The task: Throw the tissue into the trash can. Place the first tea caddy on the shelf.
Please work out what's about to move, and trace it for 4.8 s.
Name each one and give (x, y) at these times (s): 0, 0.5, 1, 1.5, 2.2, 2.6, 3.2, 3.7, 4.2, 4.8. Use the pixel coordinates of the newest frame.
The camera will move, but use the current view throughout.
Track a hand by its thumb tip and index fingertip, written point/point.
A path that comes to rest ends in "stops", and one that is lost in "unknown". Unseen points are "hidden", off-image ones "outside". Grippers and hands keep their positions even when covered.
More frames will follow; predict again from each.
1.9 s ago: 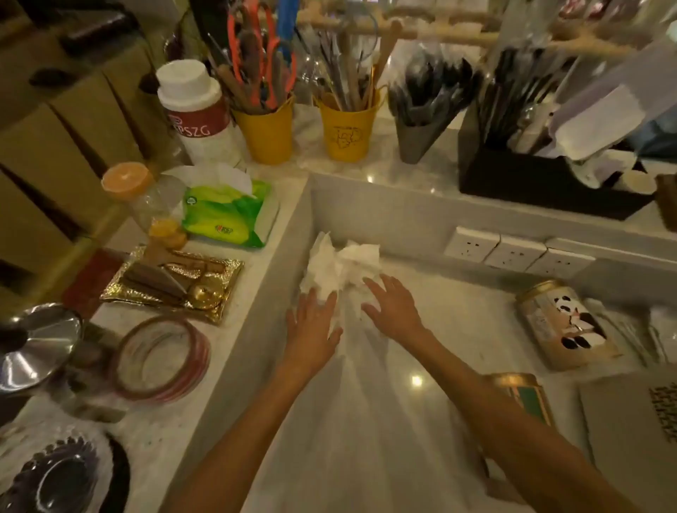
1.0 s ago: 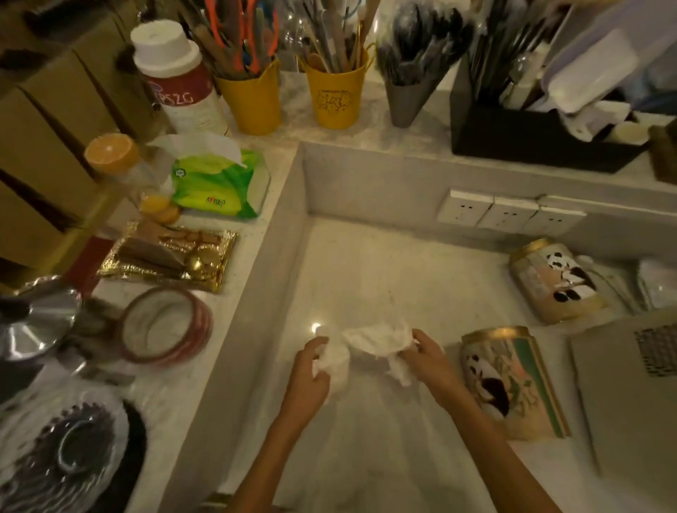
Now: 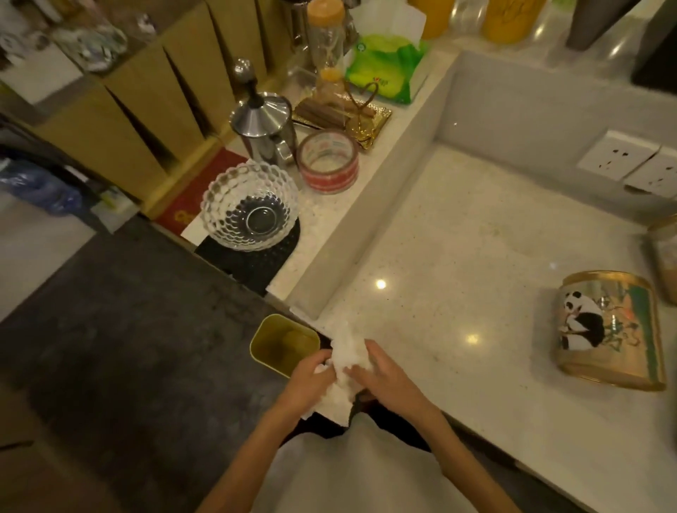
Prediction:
crumpled white tissue: (341, 376) (243, 368) (255, 355) (295, 353) stops
gold panda tea caddy: (610, 330) (610, 330) (610, 330) (610, 330) (610, 330) (610, 330) (610, 330) (610, 330) (552, 344) outside
left hand: (344, 361)/(348, 358) (219, 377)/(233, 367) (228, 348)/(233, 345) (273, 355)/(277, 345) (187, 345)/(188, 352) (317, 438)/(320, 439) (458, 420)/(461, 413) (563, 338)/(540, 325) (596, 391)/(523, 350) outside
right hand: (345, 366)/(348, 346) (217, 400)/(236, 365) (241, 351)/(253, 348) (282, 359)/(295, 346) (252, 357)/(256, 369) outside outside outside (616, 335)/(570, 334) outside

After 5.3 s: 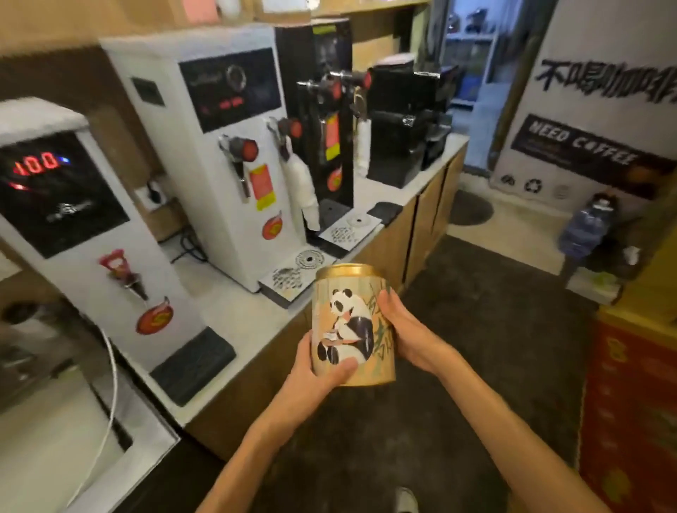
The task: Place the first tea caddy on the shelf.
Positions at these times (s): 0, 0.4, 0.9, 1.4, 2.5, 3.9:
gold panda tea caddy: (352, 326) (249, 60) outside outside outside outside
left hand: (361, 362)/(326, 321) (260, 90)/(216, 36) outside outside outside outside
right hand: (375, 292)/(371, 281) (276, 8)/(260, 13) outside outside outside outside

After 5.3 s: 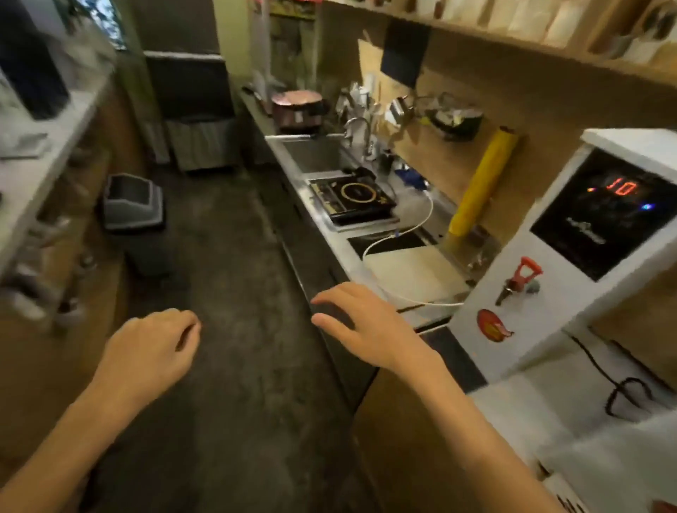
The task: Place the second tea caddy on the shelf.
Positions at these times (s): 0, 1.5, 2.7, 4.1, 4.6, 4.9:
left hand: (197, 334)/(197, 332) outside outside outside outside outside
right hand: (315, 313)/(312, 301) outside outside unknown

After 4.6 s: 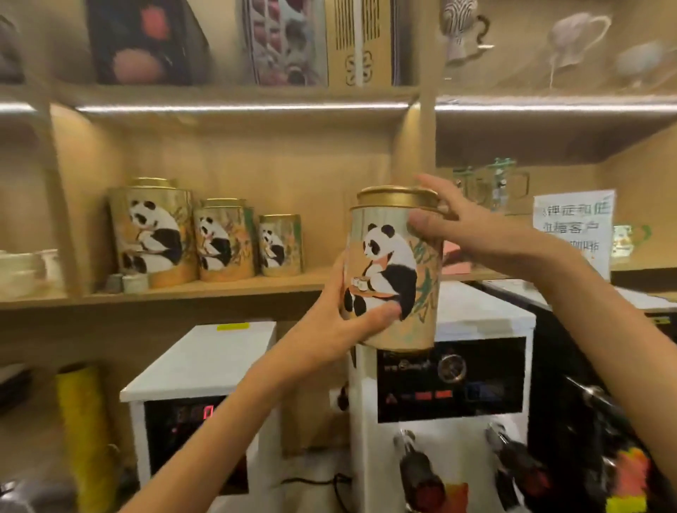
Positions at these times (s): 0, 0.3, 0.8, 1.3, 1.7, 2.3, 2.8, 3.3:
small gold panda tea caddy: (392, 269) (358, 233) (336, 243) (326, 242) stops
left hand: (396, 302)/(363, 244) (361, 253)/(347, 224) (340, 253)/(316, 239) (327, 253)/(307, 252) (337, 258)/(309, 261) stops
right hand: (408, 217)/(402, 176) (355, 206)/(364, 186) (333, 223)/(341, 203) (322, 227)/(328, 211) (322, 224)/(328, 210) (325, 218)/(326, 210) stops

